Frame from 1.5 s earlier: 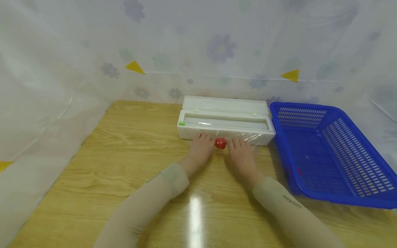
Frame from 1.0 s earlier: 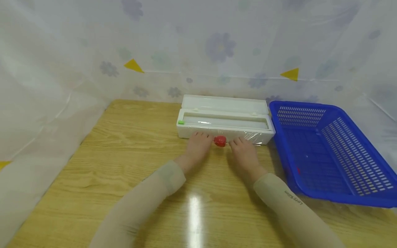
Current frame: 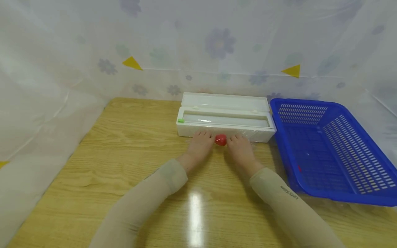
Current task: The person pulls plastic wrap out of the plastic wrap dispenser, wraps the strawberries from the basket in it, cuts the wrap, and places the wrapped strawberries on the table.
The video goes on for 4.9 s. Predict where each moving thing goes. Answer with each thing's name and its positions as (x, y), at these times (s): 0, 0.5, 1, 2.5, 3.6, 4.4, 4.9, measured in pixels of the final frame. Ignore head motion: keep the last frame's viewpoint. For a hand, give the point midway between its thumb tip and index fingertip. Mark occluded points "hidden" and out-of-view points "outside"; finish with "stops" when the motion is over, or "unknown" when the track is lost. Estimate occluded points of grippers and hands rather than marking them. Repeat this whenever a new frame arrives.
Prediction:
sheet of clear plastic wrap: (225, 135) (221, 135) (222, 136) (217, 139) (210, 132) stops
left hand: (213, 140) (200, 133) (191, 133) (185, 132) stops
right hand: (231, 146) (232, 146) (232, 145) (235, 145) (183, 124) (186, 123) (186, 124)

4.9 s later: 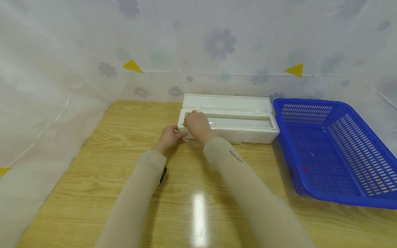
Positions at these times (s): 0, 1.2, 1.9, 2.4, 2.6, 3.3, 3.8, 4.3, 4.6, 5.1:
right hand: (187, 125) (190, 126) (197, 126) (202, 127) (204, 128) (211, 128) (216, 128) (222, 128) (226, 129) (230, 129)

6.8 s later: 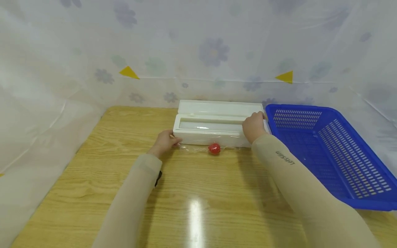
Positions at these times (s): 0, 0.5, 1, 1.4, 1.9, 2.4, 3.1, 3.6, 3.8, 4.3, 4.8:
red strawberry: (214, 149) (214, 149) (214, 149) (214, 149) (214, 149) (214, 149) (204, 161) (204, 164) (204, 164) (204, 163) (208, 161)
sheet of clear plastic wrap: (214, 144) (214, 144) (214, 144) (214, 144) (214, 144) (204, 156) (199, 161) (198, 163) (200, 163) (203, 163) (207, 160)
left hand: (182, 139) (182, 139) (181, 140) (181, 140) (176, 141) (175, 143) (181, 156) (184, 154) (196, 155) (199, 159) (206, 153)
right hand: (253, 127) (260, 129) (261, 130) (268, 135) (259, 131) (221, 144) (219, 159) (216, 158) (217, 158) (216, 158) (212, 163)

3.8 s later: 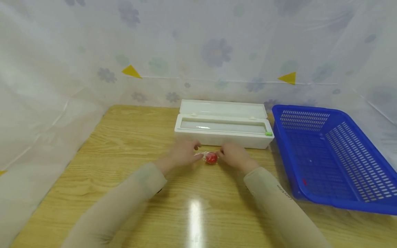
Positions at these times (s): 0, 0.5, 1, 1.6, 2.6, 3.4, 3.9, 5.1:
red strawberry: (211, 158) (211, 158) (215, 155) (212, 148) (209, 141) (218, 139) (216, 135) (217, 142)
sheet of clear plastic wrap: (208, 156) (210, 157) (213, 154) (210, 150) (213, 141) (216, 144) (216, 137) (216, 139)
left hand: (202, 152) (205, 157) (212, 151) (210, 143) (212, 135) (218, 137) (216, 134) (218, 137)
right hand: (222, 156) (221, 157) (218, 161) (216, 154) (222, 138) (227, 130) (220, 145) (220, 135)

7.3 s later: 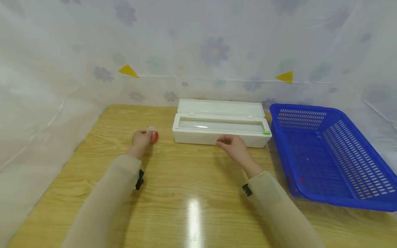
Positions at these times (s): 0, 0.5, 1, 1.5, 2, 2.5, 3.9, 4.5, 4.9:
left hand: (150, 132) (157, 125) (185, 121) (186, 123) (184, 121) (184, 120) stops
right hand: (218, 142) (230, 139) (256, 130) (259, 128) (259, 127) (257, 125) (260, 125) stops

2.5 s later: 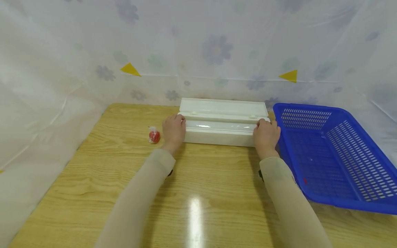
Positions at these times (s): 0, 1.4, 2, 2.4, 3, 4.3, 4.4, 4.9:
left hand: (186, 120) (184, 120) (183, 120) (183, 120) (183, 119) (181, 115) (181, 115) (181, 111)
right hand: (260, 125) (263, 125) (264, 125) (264, 125) (263, 124) (266, 117) stops

